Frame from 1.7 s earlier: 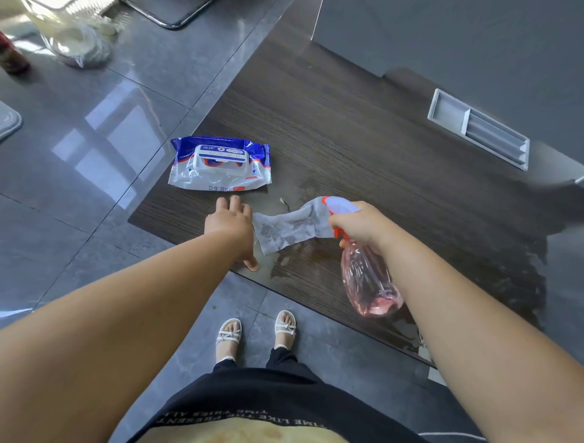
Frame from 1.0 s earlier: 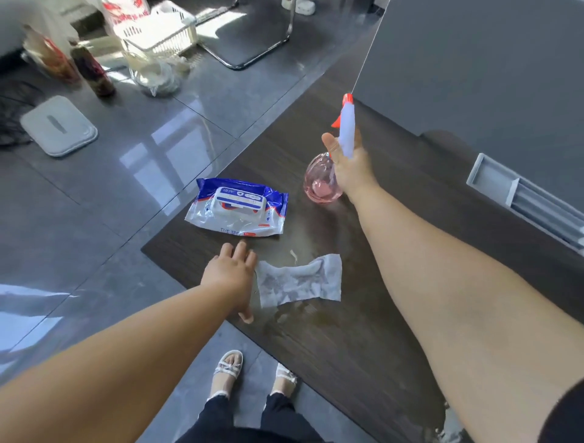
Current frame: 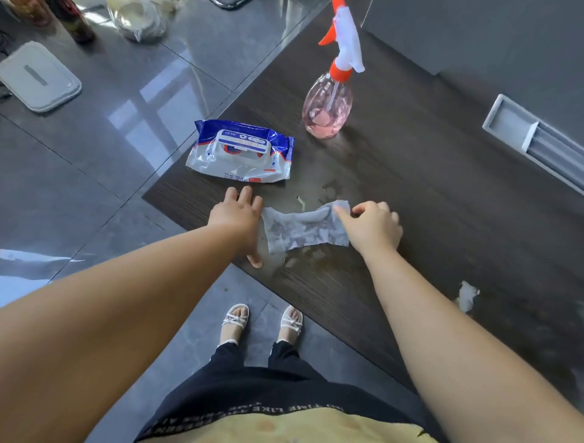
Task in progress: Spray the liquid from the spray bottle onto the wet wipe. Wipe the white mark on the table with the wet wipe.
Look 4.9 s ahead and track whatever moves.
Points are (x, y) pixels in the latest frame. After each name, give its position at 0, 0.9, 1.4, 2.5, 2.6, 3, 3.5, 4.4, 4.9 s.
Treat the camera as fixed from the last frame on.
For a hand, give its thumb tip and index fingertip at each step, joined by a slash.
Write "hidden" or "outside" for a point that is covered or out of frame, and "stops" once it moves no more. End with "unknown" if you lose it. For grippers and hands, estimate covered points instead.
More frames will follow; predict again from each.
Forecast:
white wet wipe: (306, 227) (281, 230) (283, 223) (341, 291) (383, 289) (393, 280) (399, 251) (359, 236) (390, 216)
left hand: (260, 266)/(256, 199) (262, 266)/(255, 201) (263, 262)/(256, 198) (275, 246)/(291, 228) (286, 248)/(296, 228) (299, 239)/(303, 211) (304, 240)/(303, 213) (316, 214)/(316, 199) (323, 211)/(324, 185)
right hand: (341, 204)/(356, 211) (293, 219)/(293, 211) (269, 236)/(276, 207) (305, 311)/(323, 280) (348, 286)/(374, 269) (361, 287)/(382, 263) (367, 259)/(386, 237) (342, 268)/(343, 232) (373, 244)/(373, 209)

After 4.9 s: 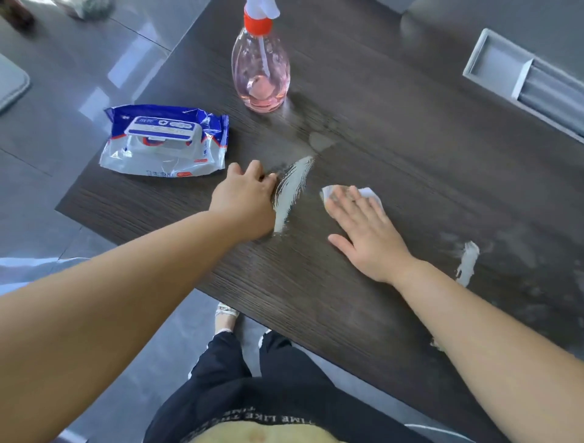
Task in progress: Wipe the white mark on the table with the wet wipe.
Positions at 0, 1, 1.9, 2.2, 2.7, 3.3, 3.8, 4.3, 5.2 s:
white wet wipe: (351, 197) (343, 177) (323, 223) (372, 266) (420, 327) (464, 355) (509, 361) (516, 307) (495, 247)
left hand: (271, 200)/(272, 168) (272, 203)/(275, 163) (263, 227)/(279, 203) (257, 249)/(280, 230) (307, 283)/(325, 265) (354, 312)/(367, 284) (368, 312)/(366, 280) (359, 316)/(372, 279) (341, 262)/(344, 188)
right hand: (330, 233)/(331, 191) (320, 210)/(316, 172) (284, 241)/(305, 211) (332, 278)/(357, 249) (376, 326)/(405, 302) (418, 331)/(454, 322) (460, 334)/(499, 327) (465, 291)/(500, 279) (460, 249)/(479, 226)

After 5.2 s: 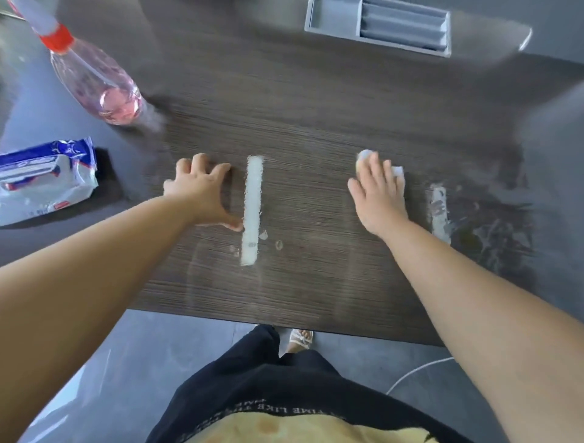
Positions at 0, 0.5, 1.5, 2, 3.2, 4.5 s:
white wet wipe: (380, 168) (358, 143) (373, 190) (457, 229) (477, 193) (559, 265)
left hand: (244, 231)/(228, 165) (242, 235)/(228, 166) (269, 215)/(263, 183) (365, 234)/(361, 199) (427, 244)/(421, 210) (441, 265)/(443, 235)
right hand: (351, 181)/(363, 156) (326, 151)/(345, 130) (335, 200)/(357, 175) (415, 237)/(438, 215) (452, 211)/(456, 183) (519, 271)/(535, 249)

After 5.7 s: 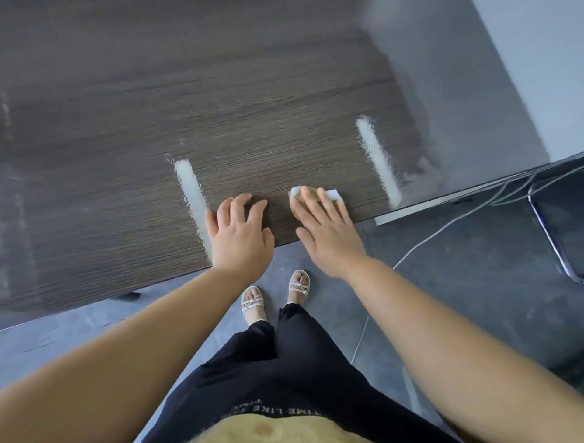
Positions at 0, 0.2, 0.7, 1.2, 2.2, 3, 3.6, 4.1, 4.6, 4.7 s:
white wet wipe: (314, 197) (404, 162) (426, 155) (384, 162) (180, 225) (187, 156) (52, 227) (49, 161) (57, 170) (52, 238)
left hand: (266, 229)/(260, 204) (282, 218)/(275, 190) (295, 224)/(286, 197) (251, 229)/(249, 204) (104, 260)/(97, 233) (69, 251)/(80, 231) (4, 286)/outside outside outside (4, 286)/outside
right hand: (298, 228)/(292, 197) (385, 169)/(388, 149) (401, 167)/(407, 142) (366, 182)/(366, 155) (175, 265)/(162, 231) (150, 182)/(167, 151) (45, 280)/(37, 237) (30, 206)/(28, 165) (47, 217)/(38, 177) (61, 291)/(44, 253)

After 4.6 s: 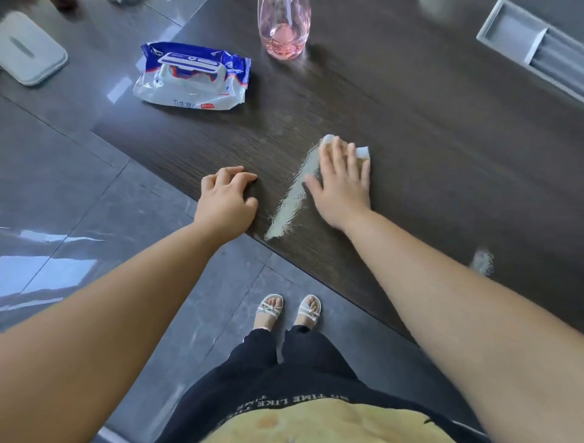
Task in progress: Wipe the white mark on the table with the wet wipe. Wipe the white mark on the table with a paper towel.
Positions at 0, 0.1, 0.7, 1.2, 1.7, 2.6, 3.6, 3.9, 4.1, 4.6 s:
white wet wipe: (345, 152) (300, 191) (335, 255) (389, 284) (400, 300) (418, 285) (334, 236) (284, 198) (293, 201) (340, 121)
left hand: (251, 193)/(252, 171) (253, 197)/(252, 170) (295, 240)/(296, 206) (340, 266)/(350, 235) (334, 265)/(347, 236) (336, 266)/(348, 235) (249, 210)/(252, 182) (228, 202)/(237, 174) (231, 203)/(237, 174) (267, 164)/(265, 148)
right hand: (308, 174)/(326, 142) (272, 230)/(282, 192) (309, 295)/(315, 249) (352, 304)/(372, 268) (371, 320)/(403, 288) (434, 282)/(432, 270) (314, 272)/(327, 230) (265, 233)/(279, 193) (288, 240)/(287, 199) (329, 153)/(336, 121)

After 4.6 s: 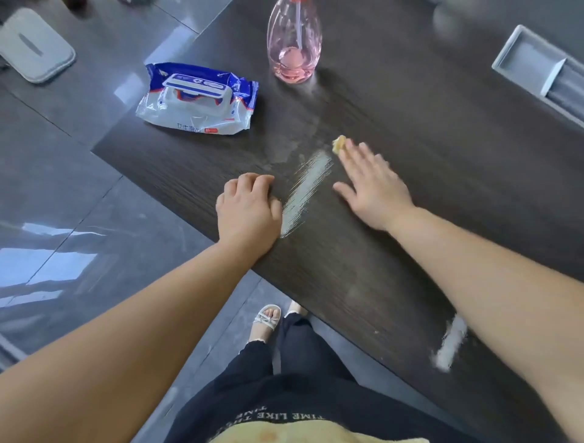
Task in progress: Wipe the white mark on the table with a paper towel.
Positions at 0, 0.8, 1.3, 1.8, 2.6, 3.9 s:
white wet wipe: (348, 149) (347, 112) (469, 137) (516, 179) (529, 264) outside
left hand: (270, 193)/(269, 175) (337, 167)/(332, 155) (379, 192)/(371, 189) (396, 229)/(389, 215) (403, 283)/(406, 256) (526, 308)/(522, 281)
right hand: (334, 181)/(343, 147) (345, 140)/(344, 108) (451, 161)/(469, 138) (480, 195)/(509, 178) (495, 277)/(527, 259) outside

